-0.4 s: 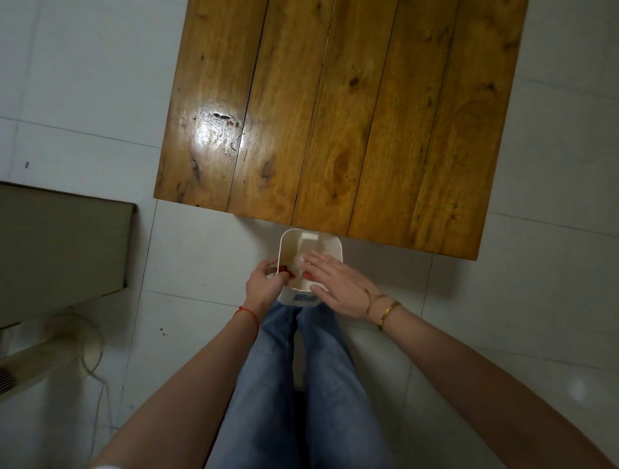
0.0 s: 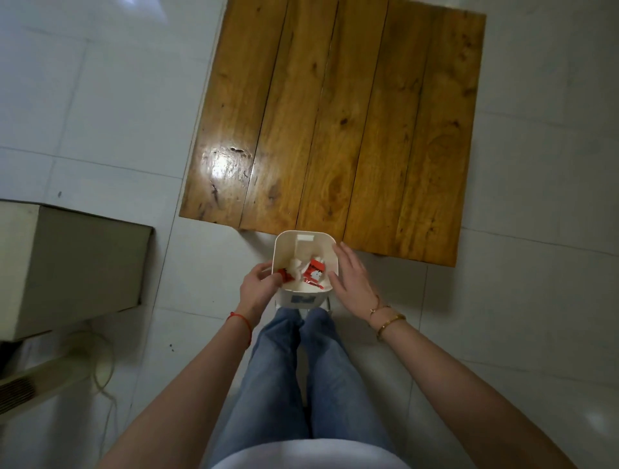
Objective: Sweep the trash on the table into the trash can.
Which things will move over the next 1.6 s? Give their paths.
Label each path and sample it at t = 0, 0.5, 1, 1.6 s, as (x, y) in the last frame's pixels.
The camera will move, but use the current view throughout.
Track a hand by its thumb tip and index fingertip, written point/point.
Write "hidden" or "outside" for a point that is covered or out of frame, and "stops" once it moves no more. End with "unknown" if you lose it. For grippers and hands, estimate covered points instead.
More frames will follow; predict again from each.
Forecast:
small white plastic trash can: (304, 267) (308, 210) (280, 108) (269, 96)
left hand: (285, 276)/(278, 264) (285, 219)/(275, 207) (253, 120)/(257, 101) (244, 104)/(245, 94)
right hand: (329, 269)/(336, 243) (333, 213)/(341, 194) (301, 112)/(316, 95) (285, 99)/(298, 89)

